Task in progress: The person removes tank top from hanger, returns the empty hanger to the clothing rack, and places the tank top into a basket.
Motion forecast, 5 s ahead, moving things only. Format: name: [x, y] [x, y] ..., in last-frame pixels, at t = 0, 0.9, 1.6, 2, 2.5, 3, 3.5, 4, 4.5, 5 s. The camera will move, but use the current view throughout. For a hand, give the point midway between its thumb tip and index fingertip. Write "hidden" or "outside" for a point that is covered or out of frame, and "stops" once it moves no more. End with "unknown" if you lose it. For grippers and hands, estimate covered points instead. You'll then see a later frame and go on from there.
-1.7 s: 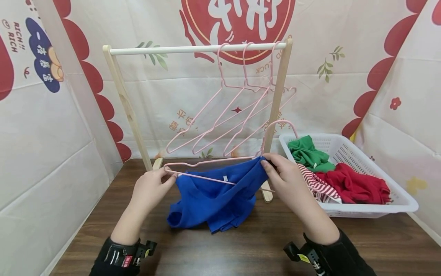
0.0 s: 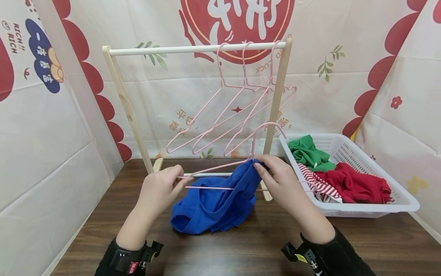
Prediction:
pink hanger: [249, 173] [245, 172] [232, 171] [226, 169] [221, 168] [218, 166] [213, 165] [212, 163] [212, 159] [211, 159]
left hand: [193, 181] [182, 177] [170, 176] [166, 177] [162, 177] [160, 177] [157, 178] stops
right hand: [260, 162] [259, 167] [264, 170] [268, 170] [273, 169] [276, 169] [279, 168] [284, 168] stops

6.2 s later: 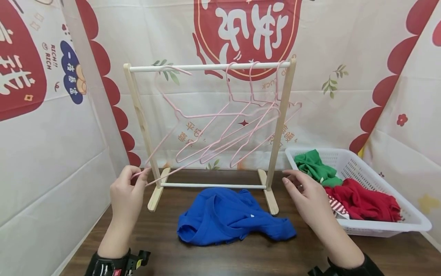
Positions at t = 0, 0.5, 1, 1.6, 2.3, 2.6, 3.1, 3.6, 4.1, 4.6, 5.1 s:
pink hanger: [192, 134] [169, 123] [166, 126] [164, 128] [179, 124] [183, 123] [193, 118] [202, 116] [209, 117] [214, 120] [214, 120]
left hand: [151, 172] [142, 171] [144, 171] [143, 172] [151, 165] [154, 161] [162, 152] [170, 147] [177, 145] [182, 144] [183, 143]
right hand: [289, 175] [285, 180] [282, 182] [279, 185] [271, 193] [271, 194] [270, 194] [269, 195] [267, 196] [266, 198] [263, 204]

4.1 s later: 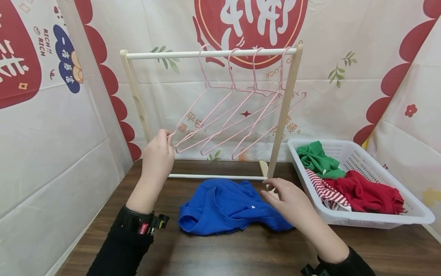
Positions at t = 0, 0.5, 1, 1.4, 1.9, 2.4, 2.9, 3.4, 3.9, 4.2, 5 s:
left hand: [178, 136] [182, 135] [183, 134] [183, 134] [183, 136] [184, 140] [195, 155] [204, 168] [208, 176] [212, 180] [215, 182]
right hand: [269, 188] [267, 189] [264, 195] [263, 196] [262, 195] [262, 195] [260, 194] [251, 194] [238, 204] [235, 209] [237, 208]

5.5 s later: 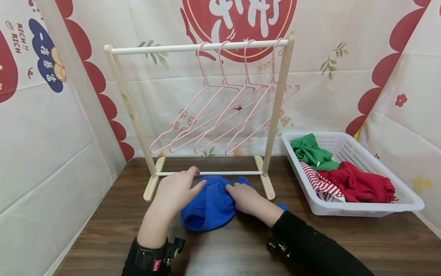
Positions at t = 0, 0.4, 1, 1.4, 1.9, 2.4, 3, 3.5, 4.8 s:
blue tank top: [218, 202] [217, 201] [219, 199] [224, 196] [228, 195] [235, 197] [253, 188] [272, 175] hidden
left hand: [209, 180] [208, 178] [208, 177] [207, 176] [207, 174] [208, 172] [214, 173] [224, 177] unknown
right hand: [237, 198] [240, 192] [242, 184] [242, 177] [245, 173] [255, 172] [273, 161] [296, 148] unknown

